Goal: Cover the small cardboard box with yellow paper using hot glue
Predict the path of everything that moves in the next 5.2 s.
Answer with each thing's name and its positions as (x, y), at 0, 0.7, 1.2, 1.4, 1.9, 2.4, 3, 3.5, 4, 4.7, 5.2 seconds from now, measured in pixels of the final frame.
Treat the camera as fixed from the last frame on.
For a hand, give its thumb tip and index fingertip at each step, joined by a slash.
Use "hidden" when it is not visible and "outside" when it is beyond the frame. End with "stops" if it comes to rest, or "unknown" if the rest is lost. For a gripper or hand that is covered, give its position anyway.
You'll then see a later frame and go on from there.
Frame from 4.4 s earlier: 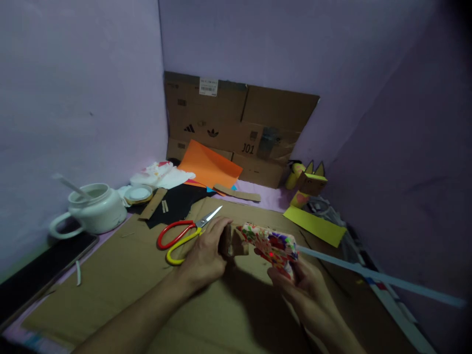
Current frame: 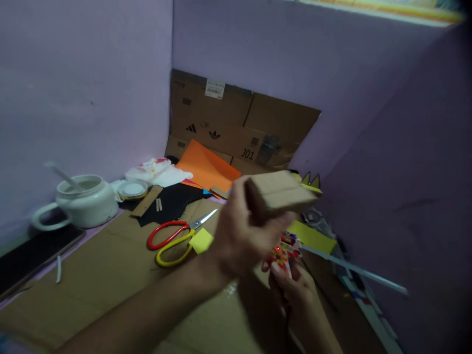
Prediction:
small cardboard box: (279, 195) (228, 235) (227, 234) (227, 233) (227, 235) (230, 241) (231, 245) (233, 243) (235, 243) (234, 239) (234, 239)
floral hot glue gun: hidden (271, 255) (268, 260) (267, 260) (267, 261) (272, 256) (275, 254) (276, 253) (274, 252) (280, 250) (284, 249)
left hand: (291, 224)/(266, 189) (220, 247)/(226, 217) (215, 246)/(228, 215) (214, 246)/(229, 216) (215, 247)/(229, 216) (214, 250)/(235, 222) (214, 254)/(238, 227) (222, 250)/(236, 226) (221, 250)/(238, 226) (222, 246)/(236, 221) (225, 246)/(235, 220)

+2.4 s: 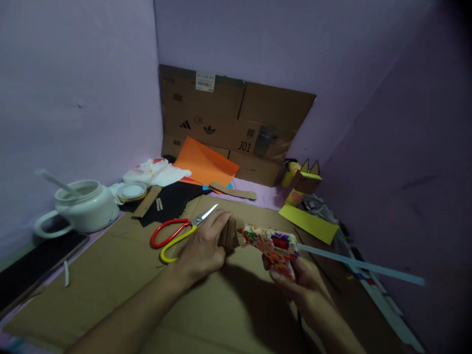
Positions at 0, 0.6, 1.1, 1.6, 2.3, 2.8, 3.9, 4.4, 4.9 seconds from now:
floral hot glue gun: (273, 245) (276, 243) (277, 242) (276, 241) (282, 238) (285, 238) (286, 238) (285, 239) (285, 241)
left hand: (216, 244)/(235, 215) (216, 248)/(238, 220) (224, 243)/(236, 219) (223, 243)/(238, 219) (224, 240)/(235, 214) (226, 239)/(234, 213) (228, 241)/(232, 211) (227, 239)/(232, 210) (227, 234)/(229, 207)
right hand: (269, 270)/(268, 271) (271, 265)/(269, 266) (271, 263)/(270, 264) (271, 265)/(271, 264) (276, 261)/(275, 259) (277, 258)/(275, 257) (280, 259)/(272, 250) (280, 262)/(273, 257) (279, 265)/(274, 262)

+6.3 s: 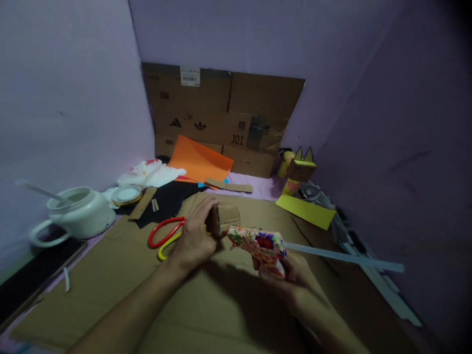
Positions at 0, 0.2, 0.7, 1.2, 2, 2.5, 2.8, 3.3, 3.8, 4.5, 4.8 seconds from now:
small cardboard box: (224, 219) (225, 218) (229, 223) (242, 240) (228, 241) stops
floral hot glue gun: (262, 246) (261, 247) (290, 218) (287, 222) (265, 220) (262, 214) stops
small yellow paper square: hidden hidden hidden (198, 229) (206, 236) (201, 224) (207, 214) (224, 219) (231, 221) (233, 213) (225, 220)
left hand: (223, 231)/(221, 202) (222, 232)/(221, 203) (228, 239)/(223, 207) (237, 254)/(235, 228) (202, 232)/(211, 219) (196, 220)/(201, 214) (203, 209)/(200, 218) (215, 214)/(214, 228) (201, 206)/(200, 216) (204, 204)/(203, 226) (211, 218)/(208, 227)
right hand: (259, 273)/(258, 268) (257, 273)/(256, 270) (283, 237)/(277, 231) (279, 231)/(279, 234) (269, 231)/(272, 224) (284, 225)/(283, 221) (270, 224)/(265, 231) (237, 220)/(242, 231) (246, 220)/(253, 232) (254, 223)/(251, 225) (253, 233)/(240, 229)

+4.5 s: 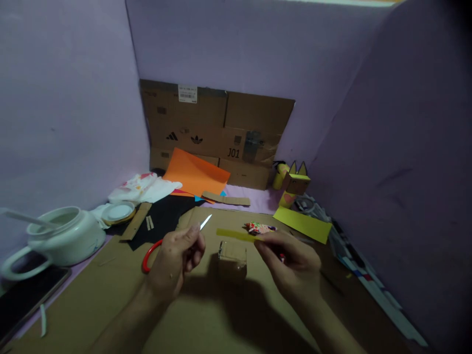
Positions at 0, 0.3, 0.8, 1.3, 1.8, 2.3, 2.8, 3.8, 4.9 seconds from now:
small cardboard box: (232, 261) (232, 261) (232, 261) (232, 261) (232, 261) (232, 261) (232, 261) (233, 269) (246, 269)
small yellow paper square: (236, 235) (229, 243) (237, 237) (234, 249) stops
left hand: (206, 226)/(204, 249) (213, 240)/(210, 250) (226, 241)/(218, 250) (222, 249)/(214, 256) (221, 251)/(214, 260) (221, 252)/(213, 260) (219, 255)/(214, 260) (223, 251)/(214, 258) (228, 252)/(218, 256)
right hand: (258, 244)/(255, 247) (257, 255)/(243, 251) (251, 238)/(259, 254) (248, 252)/(257, 261) (247, 255)/(256, 263) (247, 256)/(257, 265) (248, 260)/(254, 266) (228, 282)/(237, 237) (233, 281)/(238, 249)

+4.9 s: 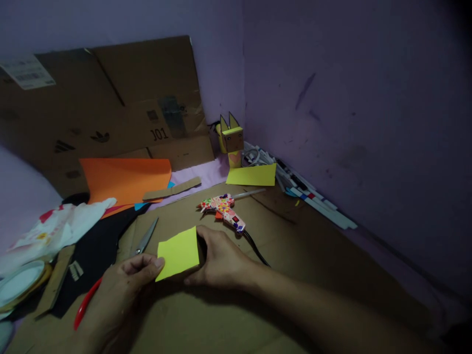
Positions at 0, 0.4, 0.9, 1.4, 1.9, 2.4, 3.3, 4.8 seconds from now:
small cardboard box: (184, 271) (184, 273) (185, 272) (184, 274) (196, 241) (191, 247) (187, 253) (166, 266)
small yellow paper square: (178, 253) (177, 253) (178, 252) (178, 252) (186, 229) (184, 233) (176, 240) (179, 239)
right hand: (183, 287)/(183, 247) (184, 288)/(184, 247) (183, 286)/(183, 247) (181, 298)/(184, 245) (182, 263)/(202, 224) (184, 265)/(199, 229) (180, 272)/(195, 238) (188, 255)/(192, 250)

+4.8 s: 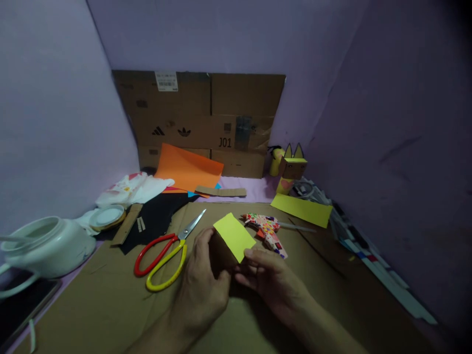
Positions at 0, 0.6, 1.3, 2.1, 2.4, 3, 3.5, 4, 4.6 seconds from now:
small cardboard box: (225, 253) (225, 251) (226, 252) (236, 284) (235, 286) (231, 268) (238, 253) (225, 242) (217, 236)
floral hot glue gun: (265, 229) (265, 229) (265, 229) (265, 229) (265, 229) (265, 229) (265, 229) (265, 228) (287, 214)
small yellow paper square: (235, 236) (238, 238) (239, 238) (254, 288) (254, 291) (252, 263) (237, 236) hidden hidden
left hand: (226, 264)/(214, 229) (232, 263)/(219, 230) (233, 263)/(216, 230) (220, 298)/(249, 262) (222, 302)/(253, 269) (234, 296)/(240, 245) (234, 261)/(237, 246) (224, 246)/(222, 240) (215, 239)/(214, 236)
right hand: (244, 253)/(245, 251) (246, 255)/(251, 259) (246, 253)/(254, 268) (256, 257)/(255, 263) (255, 256)/(256, 267) (263, 247)/(259, 239) (243, 257)/(245, 232) (262, 242)/(274, 248) (278, 231)/(267, 230)

